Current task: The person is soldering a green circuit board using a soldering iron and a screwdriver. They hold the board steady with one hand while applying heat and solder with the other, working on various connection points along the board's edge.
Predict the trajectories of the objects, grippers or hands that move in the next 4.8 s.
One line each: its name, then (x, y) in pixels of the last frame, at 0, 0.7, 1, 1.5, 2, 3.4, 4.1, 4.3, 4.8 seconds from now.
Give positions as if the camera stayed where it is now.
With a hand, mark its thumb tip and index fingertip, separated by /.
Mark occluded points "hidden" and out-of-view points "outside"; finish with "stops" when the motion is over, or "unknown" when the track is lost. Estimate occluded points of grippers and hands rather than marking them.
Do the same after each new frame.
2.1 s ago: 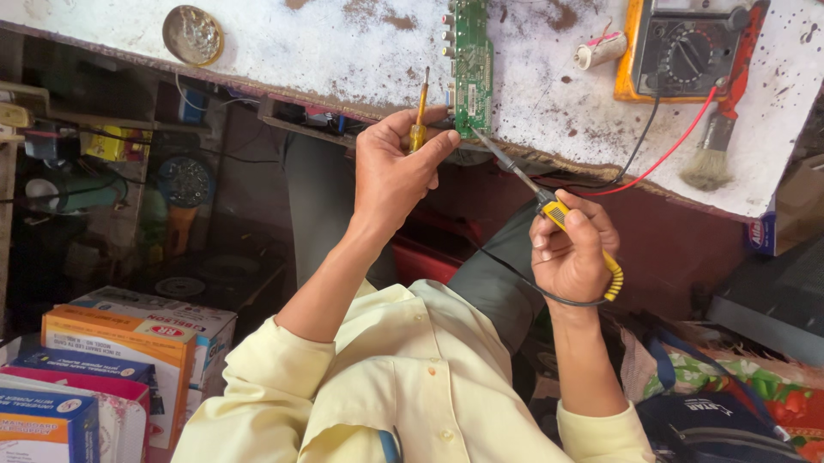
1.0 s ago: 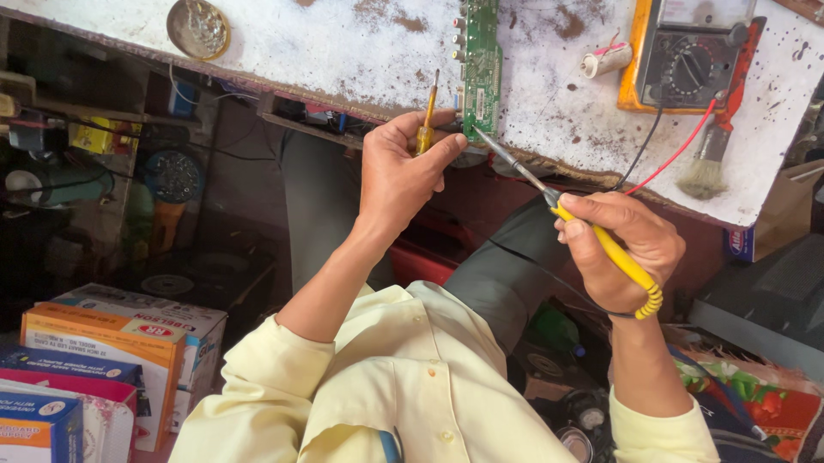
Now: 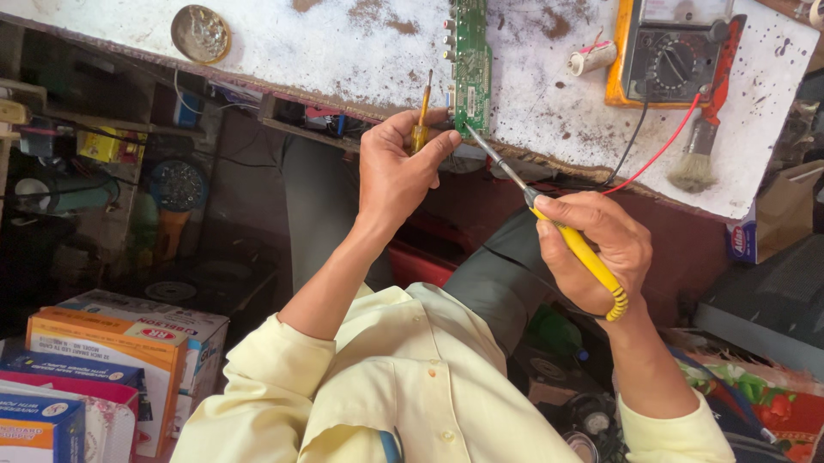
small yellow screwdriver: (422, 120) (422, 122) (422, 120) (421, 126) (419, 139) (443, 134) (455, 128) (456, 129) (463, 129)
left hand: (455, 135)/(447, 116) (455, 138)/(447, 115) (452, 142)/(447, 116) (454, 141)/(447, 118) (419, 155)/(420, 130) (435, 125)/(438, 138) (445, 126)/(444, 140) (447, 125)/(446, 139) (453, 124)/(441, 145)
right hand: (546, 221)/(545, 202) (555, 216)/(554, 196) (557, 219)/(550, 194) (571, 218)/(566, 201) stops

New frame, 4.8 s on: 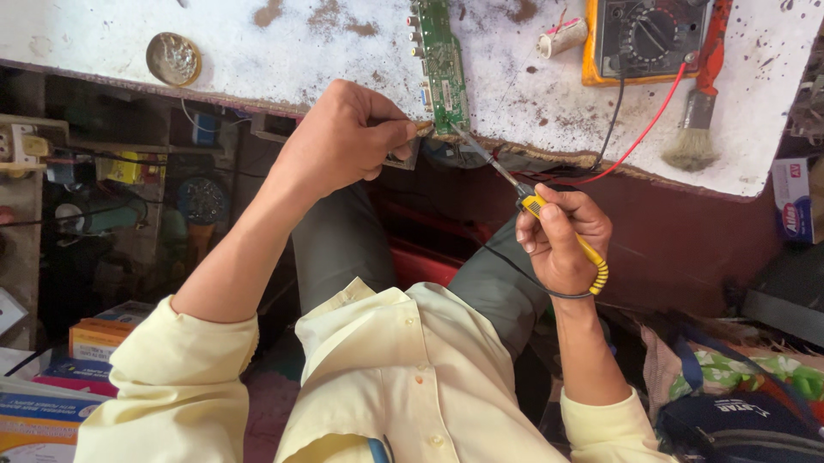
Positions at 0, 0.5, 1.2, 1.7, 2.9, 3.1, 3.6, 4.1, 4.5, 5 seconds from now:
yellow soldering iron: (529, 199) (531, 195) (533, 186) (538, 179) (538, 170) (541, 166) (531, 174) (517, 197) stops
small yellow screwdriver: (422, 130) (423, 127) (419, 128) (415, 127) (409, 122) (416, 121) (388, 146) (388, 138) (398, 136) (396, 135)
left hand: (410, 125)/(403, 147) (408, 124)/(401, 146) (407, 124)/(407, 144) (404, 123)/(399, 145) (403, 117)/(399, 141) (396, 118)/(390, 141) (376, 152)/(377, 164) (374, 147)/(379, 144) (387, 143)/(390, 153) (383, 140)/(389, 150)
right hand: (550, 208)/(542, 193) (553, 203)/(545, 187) (554, 191)/(542, 179) (555, 192)/(550, 174) (549, 179)/(540, 159) (552, 174)/(543, 154) (541, 185)/(540, 165) (539, 208)/(532, 190) (543, 203)/(531, 188) (536, 205)/(523, 190)

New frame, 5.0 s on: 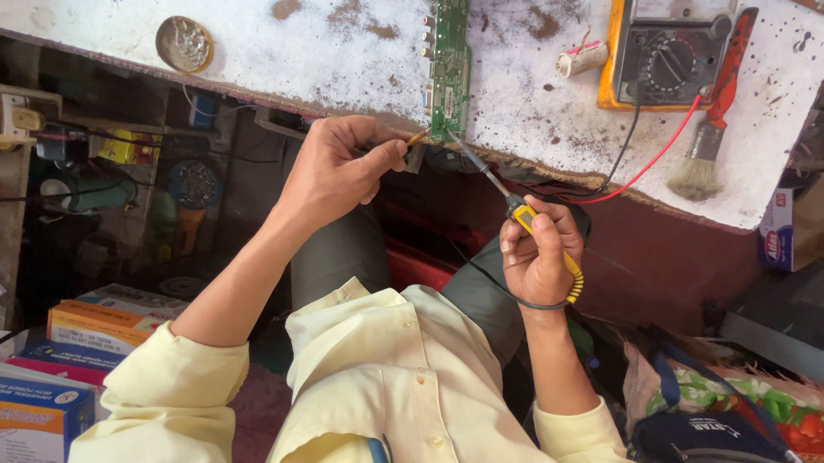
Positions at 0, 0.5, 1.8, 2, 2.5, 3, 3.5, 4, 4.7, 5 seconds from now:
small yellow screwdriver: (413, 140) (407, 139) (417, 127) stops
left hand: (400, 144)/(404, 154) (395, 138)/(398, 155) (402, 122)/(406, 129) stops

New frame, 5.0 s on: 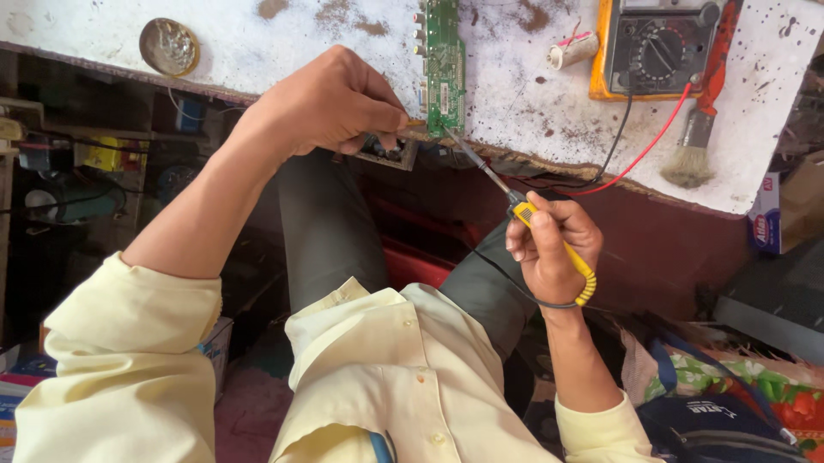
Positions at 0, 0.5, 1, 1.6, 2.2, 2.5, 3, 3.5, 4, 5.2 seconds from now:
yellow soldering iron: (521, 207) (528, 204) (522, 219) (546, 223) (560, 233) (546, 215) (543, 200) (544, 195) (534, 195) (535, 183)
small yellow screwdriver: (413, 122) (419, 121) (425, 136) (422, 127) (420, 119) (421, 108) (421, 109) (424, 109) (429, 116) (402, 118)
green circuit board: (443, 64) (443, 64) (443, 64) (443, 64) (453, 58) (459, 56) (468, 55) (472, 54) (468, 55) (446, 55)
left hand: (397, 117)/(401, 124) (407, 117)/(412, 122) (408, 128)/(411, 132) (382, 133)/(386, 132) (451, 126)/(451, 105) (452, 113)/(453, 103) (453, 114)/(453, 107) (456, 116)/(455, 108) (460, 123)/(457, 109) (433, 123)/(427, 119)
right hand: (541, 213)/(532, 202) (548, 211)/(537, 198) (537, 228)/(535, 211) (564, 244)/(561, 220) (580, 254)/(576, 229) (569, 231)/(561, 210) (568, 214)/(557, 194) (572, 202)/(552, 188) (561, 185)/(535, 186) (549, 195)/(544, 172)

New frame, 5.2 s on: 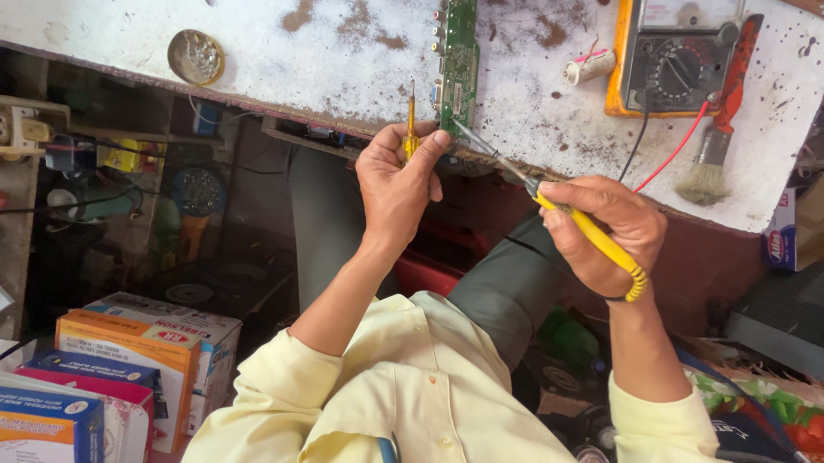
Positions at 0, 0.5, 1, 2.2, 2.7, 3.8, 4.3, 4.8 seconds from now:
yellow soldering iron: (543, 198) (546, 196) (541, 195) (535, 198) (532, 202) (532, 205) (539, 193) (559, 174)
right hand: (557, 211)/(553, 188) (558, 204)/(554, 184) (550, 209)/(543, 184) (541, 209)/(539, 184) (539, 214)/(538, 192) (543, 215)/(541, 195) (555, 204)/(548, 185) (589, 175)/(569, 163)

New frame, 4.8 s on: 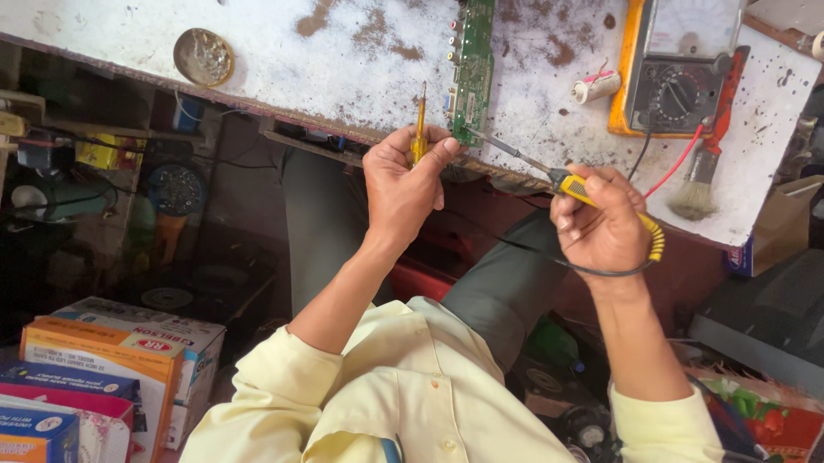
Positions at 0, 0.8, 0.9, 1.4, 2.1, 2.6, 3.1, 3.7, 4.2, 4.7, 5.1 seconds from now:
yellow soldering iron: (568, 183) (535, 224) (533, 223) (558, 215) (582, 234) (580, 239) (584, 249) (572, 230) (583, 237) (591, 239) (564, 225)
small yellow screwdriver: (420, 130) (421, 127) (419, 127) (435, 130) (418, 163) (446, 143) (425, 131) (420, 144) (452, 134) (485, 130) (499, 128)
green circuit board: (471, 73) (472, 74) (470, 74) (487, 77) stops
left hand: (455, 140)/(452, 141) (452, 139)/(449, 136) (451, 139)/(448, 136) (467, 141)/(465, 135) (429, 162)/(422, 155) (446, 151)/(442, 149) (429, 141)/(429, 129) (414, 166)/(412, 154) (437, 153)/(427, 162) (465, 153)/(457, 160) (486, 142)/(469, 156)
right hand: (596, 184)/(578, 172) (543, 232)/(543, 213) (543, 229)/(542, 213) (571, 231)/(570, 212) (598, 250)/(596, 234) (596, 259)/(596, 242) (597, 269)/(601, 247) (580, 250)/(594, 233) (594, 261)/(604, 245) (599, 266)/(609, 244) (578, 244)/(578, 223)

